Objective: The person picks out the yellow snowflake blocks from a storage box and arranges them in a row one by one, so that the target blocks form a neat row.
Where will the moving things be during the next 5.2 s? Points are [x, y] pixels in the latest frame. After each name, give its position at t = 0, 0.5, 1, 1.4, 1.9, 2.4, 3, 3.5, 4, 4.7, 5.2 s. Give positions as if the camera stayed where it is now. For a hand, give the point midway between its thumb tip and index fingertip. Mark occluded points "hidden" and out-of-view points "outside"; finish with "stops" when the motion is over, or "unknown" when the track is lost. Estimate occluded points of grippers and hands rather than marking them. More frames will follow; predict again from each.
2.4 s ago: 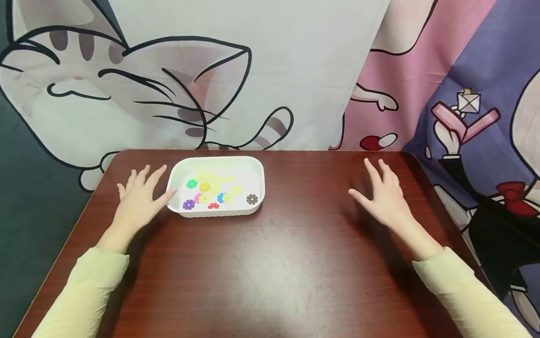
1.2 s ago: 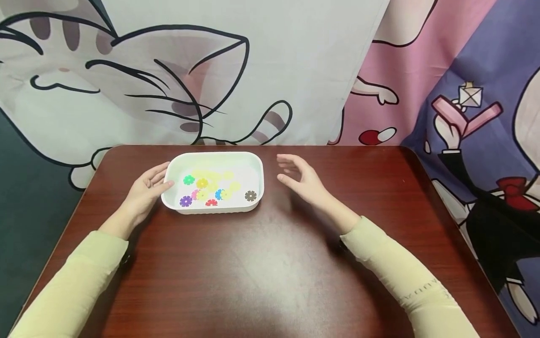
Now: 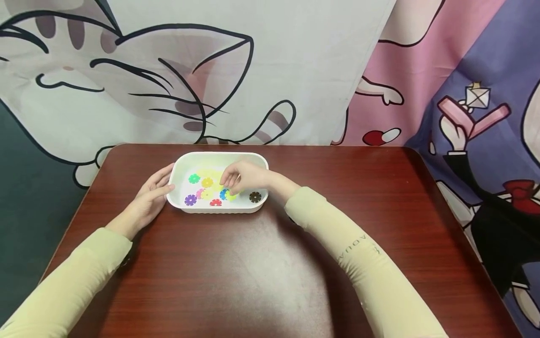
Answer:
yellow snowflake block: [229, 195] [230, 195] [231, 194] [229, 195] [229, 182] [261, 164] [281, 178] [282, 183] stops
right hand: [224, 190] [227, 195] [227, 195] [223, 193] [226, 178] [260, 160] [281, 175] [281, 180] [281, 181] [274, 159] [249, 159]

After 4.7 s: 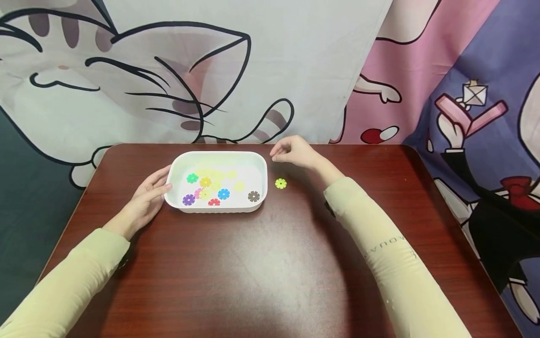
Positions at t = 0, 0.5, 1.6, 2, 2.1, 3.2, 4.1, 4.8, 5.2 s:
yellow snowflake block: [240, 187] [240, 187] [240, 187] [239, 186] [238, 186] [233, 182] [273, 163] [292, 180] [293, 182]
right hand: [272, 158] [247, 159] [235, 184] [236, 186] [236, 186] [230, 180] [270, 159] [290, 176] [291, 180]

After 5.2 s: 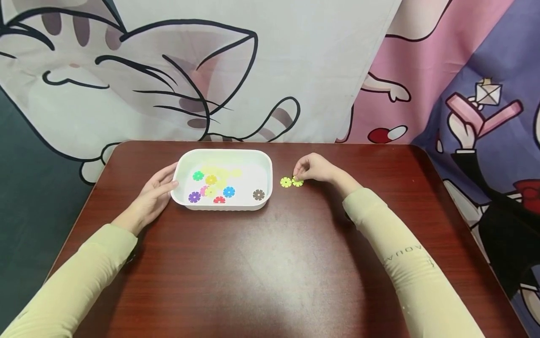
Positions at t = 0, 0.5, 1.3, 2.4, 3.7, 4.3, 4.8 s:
right hand: [296, 179] [295, 180] [295, 178] [264, 151] [206, 184] [207, 190] [207, 191]

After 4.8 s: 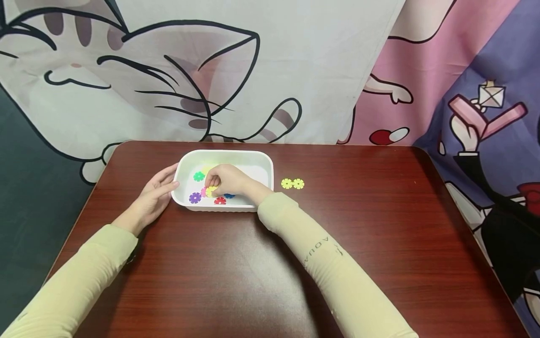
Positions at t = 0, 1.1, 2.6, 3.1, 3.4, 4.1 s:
yellow snowflake block: [211, 192] [214, 188] [304, 174] [311, 182] stops
right hand: [207, 192] [209, 185] [304, 171] [310, 178] stops

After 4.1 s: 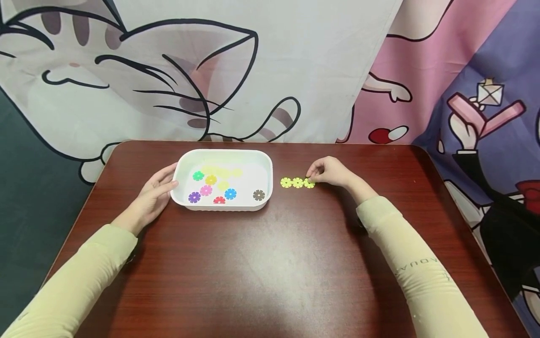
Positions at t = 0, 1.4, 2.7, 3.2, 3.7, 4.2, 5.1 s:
right hand: [309, 180] [248, 154] [216, 184] [218, 186] [217, 186] [218, 187] [213, 179]

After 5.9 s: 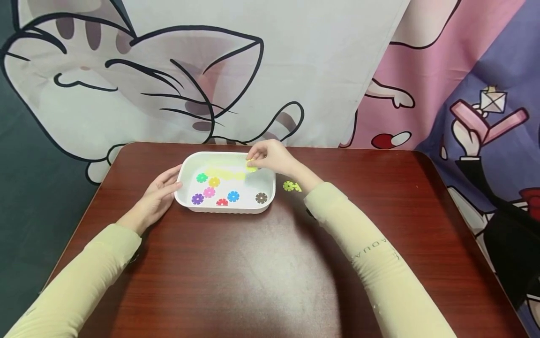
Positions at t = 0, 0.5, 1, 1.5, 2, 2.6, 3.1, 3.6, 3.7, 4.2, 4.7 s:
yellow snowflake block: [251, 166] [280, 162] [304, 166] [319, 176] [324, 185] stops
right hand: [247, 163] [276, 157] [301, 163] [316, 173] [322, 181] [322, 184] [321, 184] [321, 184] [321, 184] [317, 180] [299, 167]

